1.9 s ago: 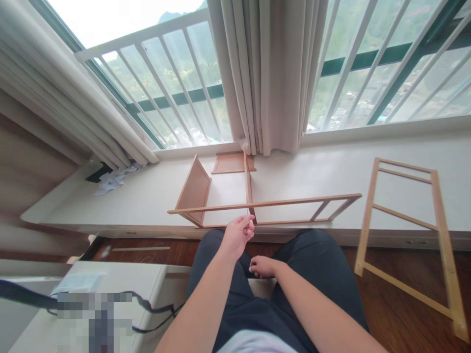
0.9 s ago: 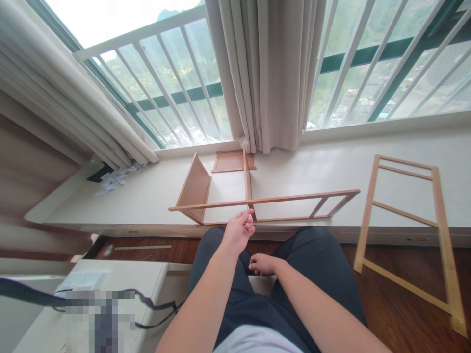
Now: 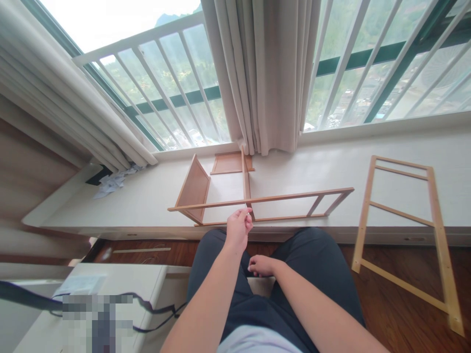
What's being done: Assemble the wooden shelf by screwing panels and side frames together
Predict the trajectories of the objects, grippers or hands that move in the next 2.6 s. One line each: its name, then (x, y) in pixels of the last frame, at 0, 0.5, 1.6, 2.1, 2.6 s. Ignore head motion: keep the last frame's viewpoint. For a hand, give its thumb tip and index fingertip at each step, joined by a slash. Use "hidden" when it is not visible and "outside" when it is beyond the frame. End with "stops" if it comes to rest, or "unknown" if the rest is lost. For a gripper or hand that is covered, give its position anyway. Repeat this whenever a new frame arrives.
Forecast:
small metal hex key: (248, 209) (248, 210) (219, 264) (222, 292) (225, 301)
left hand: (251, 208)/(251, 210) (251, 207)/(251, 210) (225, 268)/(228, 272) (225, 303)/(230, 305) (228, 310)/(230, 315)

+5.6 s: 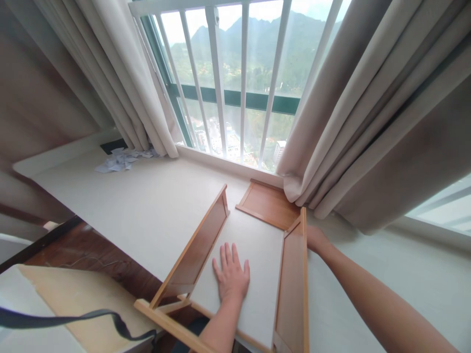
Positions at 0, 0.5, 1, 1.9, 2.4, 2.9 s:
small wooden shelf panel: hidden (322, 234) (352, 259) outside outside outside
wooden side frame with two attached panels: (232, 338) (232, 338) (232, 338) (232, 338) (232, 338) outside
left hand: (243, 262)/(234, 245) (243, 260)/(234, 244) (245, 258)/(235, 243) (248, 261)/(238, 246) outside outside/(255, 349)

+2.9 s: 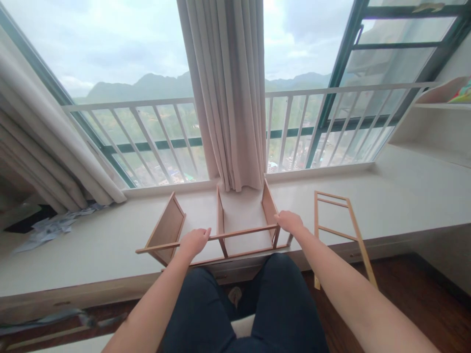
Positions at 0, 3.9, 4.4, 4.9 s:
small wooden shelf panel: (269, 207) (249, 220) (249, 207) (250, 204)
wooden side frame with two attached panels: (221, 236) (198, 244) stops
left hand: (210, 229)/(206, 239) (24, 352)/(38, 338) (257, 219)/(261, 220) unknown
right hand: (277, 216)/(281, 220) (262, 227)/(267, 232) (257, 223)/(260, 229) (258, 218)/(258, 215)

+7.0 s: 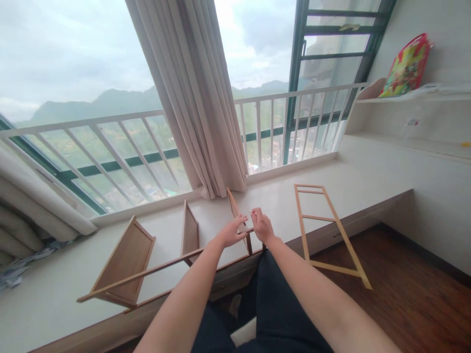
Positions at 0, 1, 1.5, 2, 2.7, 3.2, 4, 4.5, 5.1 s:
left hand: (246, 234)/(250, 219) (247, 227)/(253, 227) (253, 226)/(254, 228) (250, 227)/(252, 230) (251, 225)/(253, 228) (250, 226)/(252, 229) (250, 226)/(253, 228) (251, 226)/(254, 225) (253, 231)/(255, 225)
right hand: (254, 214)/(252, 214) (256, 236)/(256, 238) (257, 233)/(257, 236) (257, 236)/(258, 238) (256, 235)/(257, 237) (257, 235)/(258, 238) (255, 231)/(255, 235) stops

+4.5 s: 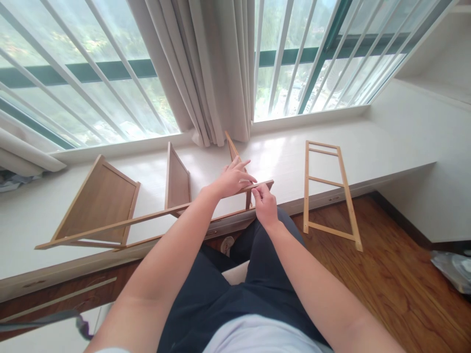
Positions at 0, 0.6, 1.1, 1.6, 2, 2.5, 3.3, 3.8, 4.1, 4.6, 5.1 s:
small metal hex key: (255, 189) (255, 191) (253, 210) (250, 214) stops
left hand: (252, 185)/(255, 183) (254, 191)/(257, 184) (253, 191)/(257, 186) (255, 195)/(256, 185) (253, 194)/(255, 185) (252, 194)/(255, 185) (253, 193)/(254, 184) (250, 194)/(255, 184) (248, 193)/(254, 184) unknown
right hand: (255, 189)/(254, 194) (253, 193)/(254, 195) (256, 208)/(258, 207) (250, 216)/(250, 213) (251, 212)/(252, 218) (247, 216)/(250, 220) (251, 221)/(250, 220) (249, 221)/(248, 222) stops

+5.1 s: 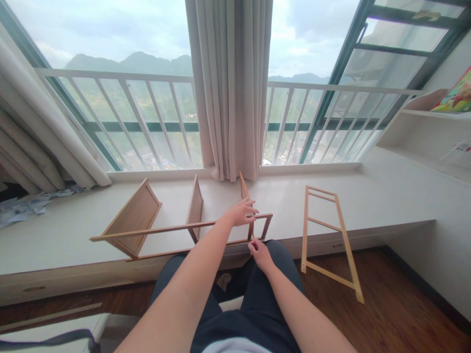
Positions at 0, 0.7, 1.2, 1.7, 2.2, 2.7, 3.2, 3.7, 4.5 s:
small metal hex key: (252, 241) (252, 242) (254, 238) (255, 238) (254, 237) (263, 227) (259, 222) (258, 219) (259, 215)
right hand: (250, 245)/(250, 249) (250, 246)/(251, 248) (254, 241)/(254, 244) (255, 239)/(254, 243) (256, 237)/(255, 240) (261, 225)/(262, 227) (259, 220)/(260, 224) (258, 220)/(258, 222) (260, 217)/(260, 214)

